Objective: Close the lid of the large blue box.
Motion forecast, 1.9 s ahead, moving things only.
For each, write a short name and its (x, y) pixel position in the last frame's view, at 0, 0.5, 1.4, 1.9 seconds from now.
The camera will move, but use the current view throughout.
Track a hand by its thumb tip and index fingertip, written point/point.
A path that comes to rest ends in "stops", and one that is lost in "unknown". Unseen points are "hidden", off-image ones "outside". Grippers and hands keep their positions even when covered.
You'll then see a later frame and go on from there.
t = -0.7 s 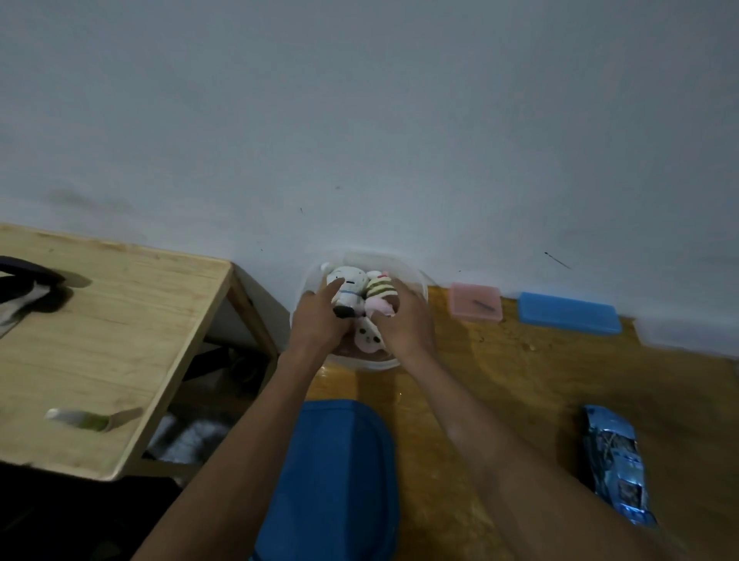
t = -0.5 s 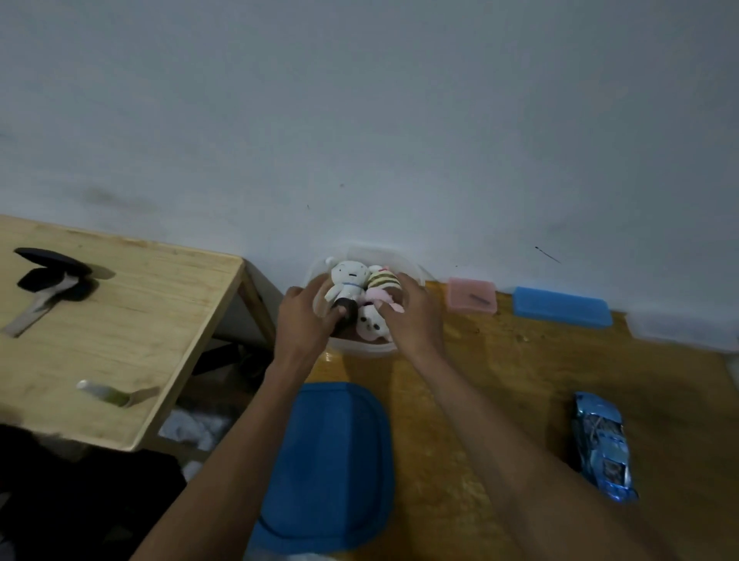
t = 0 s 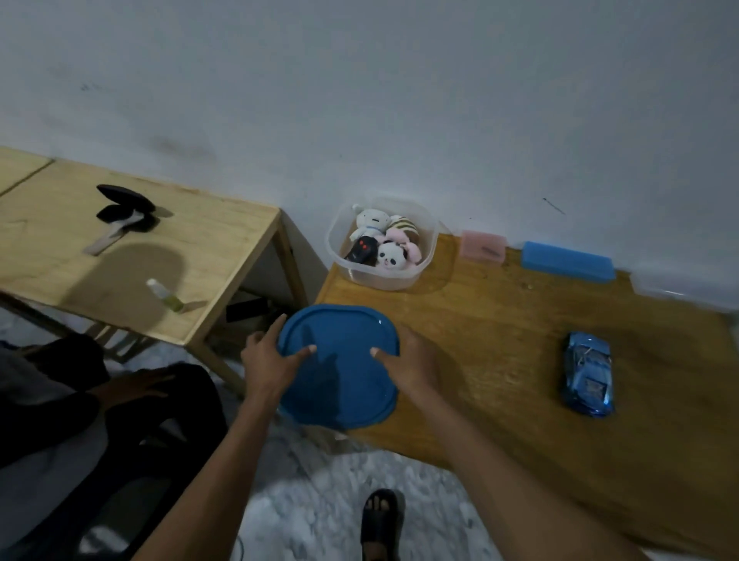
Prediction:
large blue plastic lid: (338, 365) (342, 351) (386, 231) (385, 236)
left hand: (316, 346)/(283, 318) (332, 362)/(287, 322) (378, 230)/(341, 198) (376, 232)/(340, 207)
right hand: (370, 347)/(389, 327) (358, 350)/(400, 314) (396, 234)/(442, 210) (395, 235)/(440, 216)

